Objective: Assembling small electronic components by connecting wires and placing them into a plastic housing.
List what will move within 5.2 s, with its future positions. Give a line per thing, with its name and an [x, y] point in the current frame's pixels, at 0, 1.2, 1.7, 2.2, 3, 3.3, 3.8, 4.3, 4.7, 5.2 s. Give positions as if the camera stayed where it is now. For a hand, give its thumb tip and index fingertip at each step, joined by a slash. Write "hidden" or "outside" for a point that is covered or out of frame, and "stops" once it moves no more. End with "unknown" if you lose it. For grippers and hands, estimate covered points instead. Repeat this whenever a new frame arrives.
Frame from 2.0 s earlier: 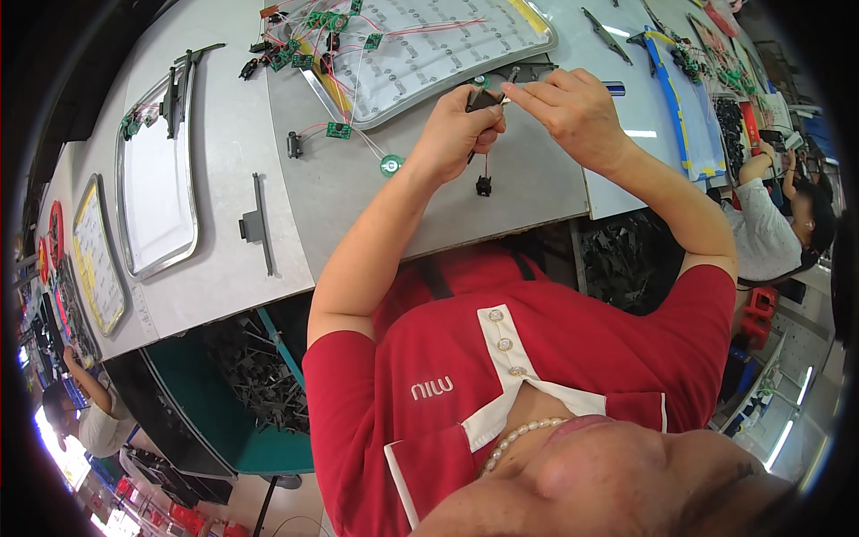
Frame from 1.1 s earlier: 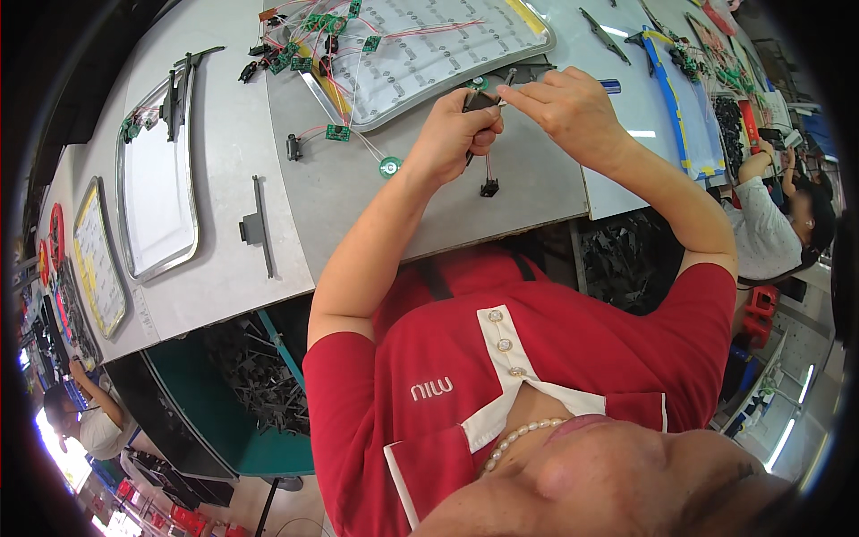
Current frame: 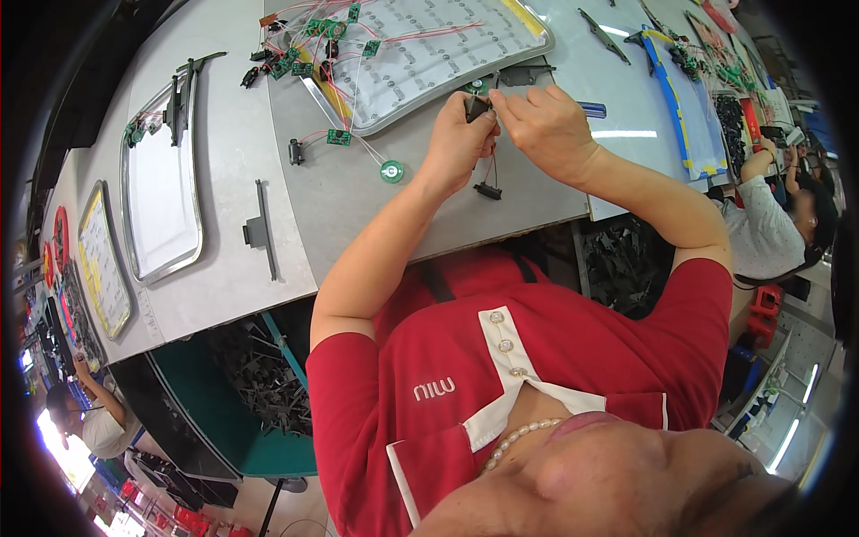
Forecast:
black plastic housing strip with wired circuit: [476, 109] [506, 67] [505, 74] [504, 129] [485, 161] [495, 117] [453, 107] [455, 114] [467, 106] [489, 126]
black plastic housing cover: [521, 75] [521, 75] [521, 75] [521, 75] [521, 75] [527, 86] [569, 73] [557, 81] [583, 97] [492, 139]
blue-handled screwdriver: [585, 109] [549, 102] [548, 101] [555, 136] [599, 110] [556, 90] [594, 119] [589, 90] [629, 133] [582, 166]
left hand: [500, 109]/[493, 110] [494, 101]/[473, 78] [488, 100]/[487, 97] [517, 125]/[524, 123] [489, 147]/[498, 165] [491, 104]/[507, 111] [446, 94]/[463, 95] [451, 101]/[463, 103] [465, 105]/[472, 100] [501, 147]/[490, 124]
right hand: [517, 119]/[502, 95] [538, 106]/[538, 95] [542, 105]/[534, 102] [547, 147]/[533, 140] [538, 81]/[535, 68] [554, 99]/[557, 87] [581, 117]/[579, 128] [584, 97]/[588, 88] [604, 127]/[614, 119] [550, 146]/[564, 134]

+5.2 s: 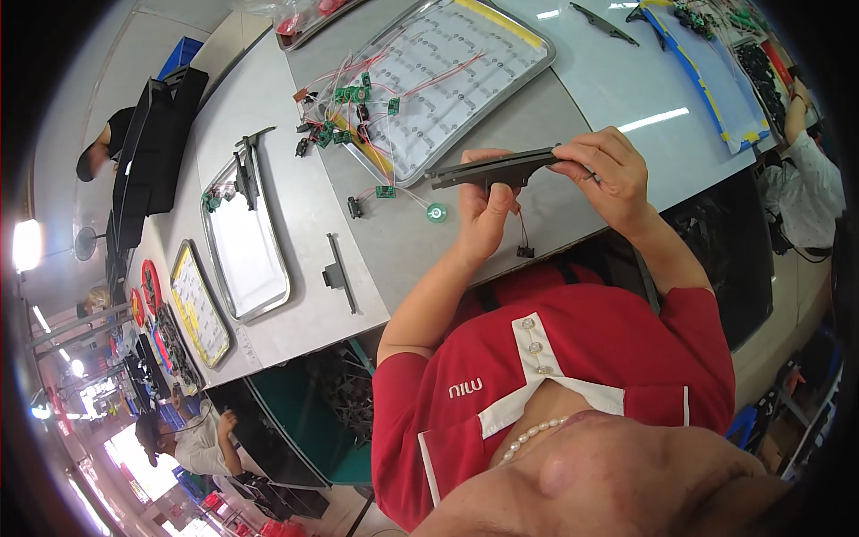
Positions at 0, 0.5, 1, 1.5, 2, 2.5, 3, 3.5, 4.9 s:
black plastic housing strip with wired circuit: [497, 161] [494, 168] [484, 172] [493, 172] [508, 177] [510, 177] [515, 178] [536, 153] [512, 174]
black plastic housing cover: [499, 173] [499, 180] [493, 181] [493, 185] [496, 191] [502, 187] [514, 168] [543, 156] [514, 177]
blue-handled screwdriver: [592, 176] [593, 184] [590, 184] [579, 172] [567, 158] [553, 144] hidden hidden hidden
left hand: [506, 180]/[502, 156] [503, 186]/[499, 165] [502, 192]/[498, 168] [497, 194]/[494, 173] [491, 205]/[490, 175] [505, 191]/[500, 171] [532, 190]/[525, 176] [514, 162]/[524, 157] [487, 174]/[482, 160]
right hand: [560, 164]/[566, 151] [558, 167]/[562, 155] [553, 167]/[558, 154] [554, 179]/[557, 162] [549, 193]/[549, 175] [532, 199]/[512, 147] [483, 194]/[490, 175] [510, 90]/[507, 113] [545, 176]/[557, 159]

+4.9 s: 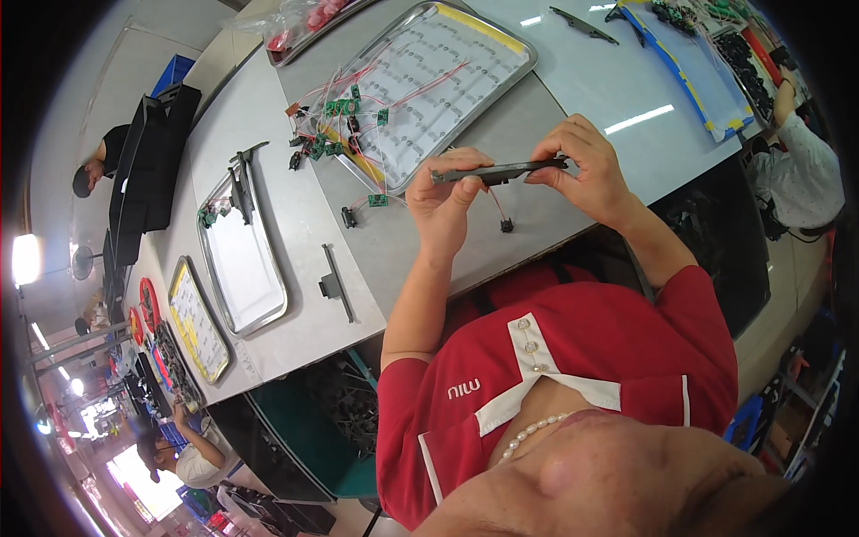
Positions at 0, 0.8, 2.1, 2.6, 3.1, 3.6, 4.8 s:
black plastic housing strip with wired circuit: [499, 169] [516, 191] [173, 201] [198, 203] [238, 180] stops
black plastic housing cover: [502, 175] [526, 193] [166, 200] [195, 195] [240, 176] stops
blue-handled screwdriver: hidden [600, 174] [573, 144] [571, 142] [569, 146] [471, 172] hidden
circuit board with red wires and speaker: [377, 200] [377, 200] [377, 200] [377, 200] [377, 200] [383, 200] [384, 172]
left hand: [476, 175]/[471, 162] [478, 212]/[478, 195] [179, 245]/[186, 234] [209, 214]/[207, 215] [255, 202]/[250, 200] [387, 208]/[376, 188] [380, 166]/[377, 160]
right hand: [533, 175]/[544, 157] [563, 182]/[576, 164] [559, 99]/[542, 110] [562, 97]/[545, 109] [558, 98]/[539, 111] [459, 190]/[455, 184] [385, 112]/[378, 105]

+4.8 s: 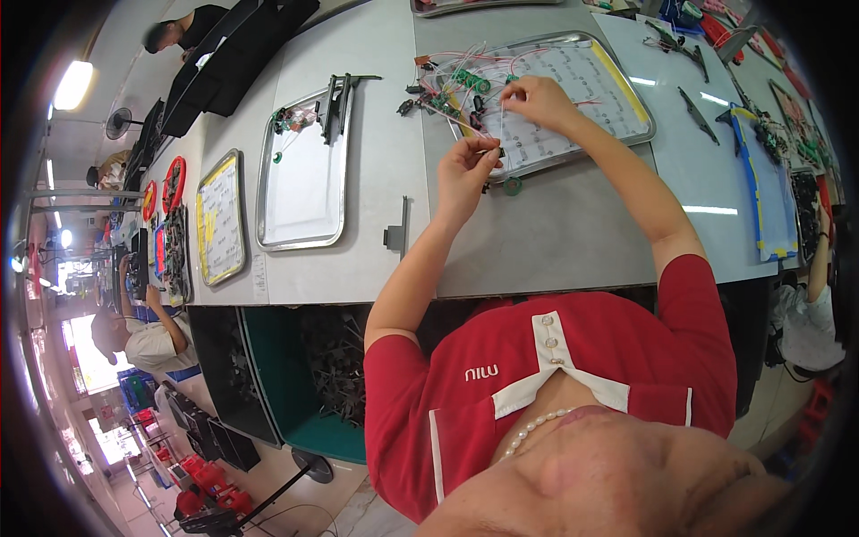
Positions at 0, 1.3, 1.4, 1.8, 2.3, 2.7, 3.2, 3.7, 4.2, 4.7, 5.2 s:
blue-handled screwdriver: hidden [458, 46] [453, 57] [455, 44] outside outside [654, 84] [607, 112] [564, 159] [575, 177] [604, 137]
metal tray with printed liner and yellow tape: [550, 107] [550, 107] [550, 107] [550, 107] [550, 107] [550, 107] [510, 93] [510, 98] [485, 109] [484, 100] [495, 86]
circuit board with red wires and speaker: [421, 60] [421, 60] [421, 60] [423, 58] [455, 4] outside [605, 39] [601, 111] [544, 141] [548, 141] [593, 92]
circuit board with red wires and speaker: [493, 158] [508, 166] [508, 167] [509, 156] [518, 154] [510, 147] [410, 98] [388, 91] [456, 138] [436, 135] [443, 112]
left hand: [495, 152]/[492, 145] [527, 162]/[518, 142] [528, 165]/[519, 143] [532, 170]/[517, 141] [534, 185]/[518, 139] [501, 172]/[519, 139] [408, 110]/[424, 94] [386, 77]/[389, 60] [453, 117]/[440, 105] [480, 156]/[445, 126] [504, 148]/[489, 123]
right hand: [511, 106]/[506, 97] [456, 59]/[459, 59] [457, 69]/[463, 68] [450, 63]/[458, 59] [466, 7]/[473, 5] outside [615, 48]/[615, 51] [593, 120]/[596, 123] [540, 147]/[542, 152] [547, 145]/[541, 150] [590, 97]/[582, 100]

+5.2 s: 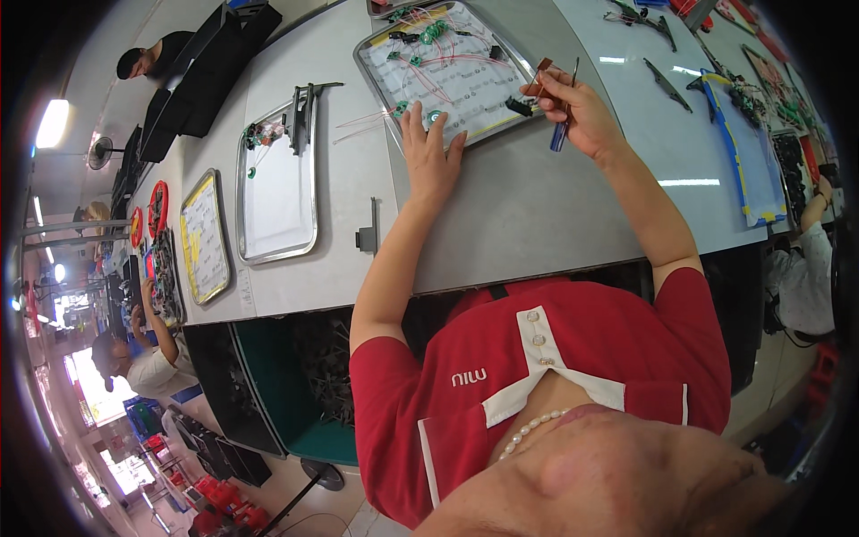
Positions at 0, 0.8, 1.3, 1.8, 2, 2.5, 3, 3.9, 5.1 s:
blue-handled screwdriver: [564, 114] [599, 157] [594, 143] [591, 152] [589, 149] [591, 150] [606, 142] [602, 172] [638, 175]
circuit board with red wires and speaker: [542, 68] [514, 184] [507, 211] [517, 197] [516, 197] [514, 198] [508, 192] [506, 185] [516, 181]
black plastic housing strip: [369, 238] [369, 238] [369, 238] [369, 238] [369, 238] [369, 238] [369, 238] [369, 238] [583, 184]
left hand: [465, 137]/[448, 114] [496, 215]/[499, 201] [550, 134]/[546, 117] [546, 140]/[545, 135] [547, 140]/[547, 136] [544, 134]/[545, 128] [525, 128]/[527, 120] [482, 183]/[486, 166] [584, 165]/[597, 167]
right hand: [545, 75]/[537, 80] [586, 118]/[575, 115] [560, 138]/[556, 138] [564, 129]/[552, 124] [562, 131]/[553, 125] [563, 126]/[550, 116] [580, 116]/[571, 115] [573, 158]/[561, 153] [603, 174]/[604, 169]

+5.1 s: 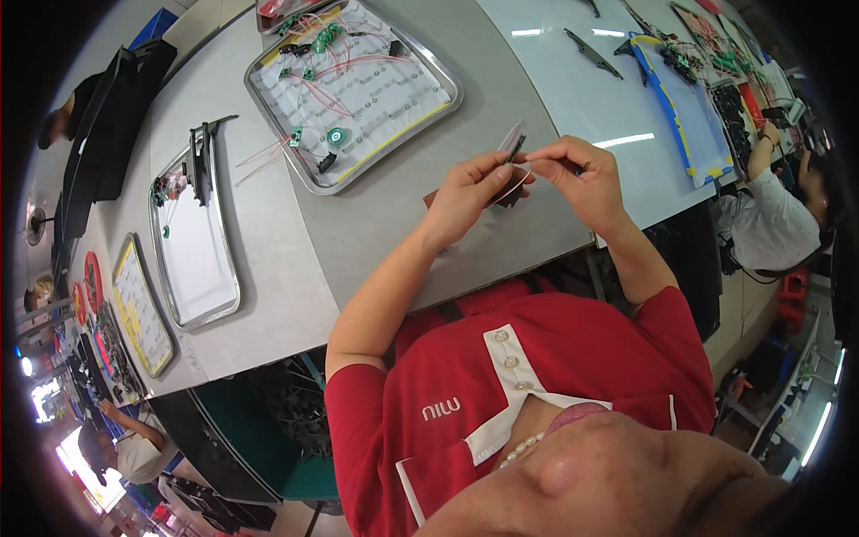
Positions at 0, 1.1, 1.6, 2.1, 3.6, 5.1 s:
blue-handled screwdriver: [572, 166] [541, 161] [536, 159] [535, 155] [533, 161] [528, 163]
black plastic housing strip: [509, 185] [485, 207] [486, 213] [489, 211] [485, 212] [482, 197]
left hand: [507, 164]/[523, 161] [490, 176]/[505, 173] [493, 173]/[508, 173] [493, 171]/[511, 171] [488, 171]/[503, 171] [490, 175]/[499, 169]
right hand: [531, 171]/[531, 165] [504, 162]/[509, 158] [502, 160]/[509, 157] [502, 157]/[510, 156] [500, 157]/[500, 157] [494, 154]/[501, 163]

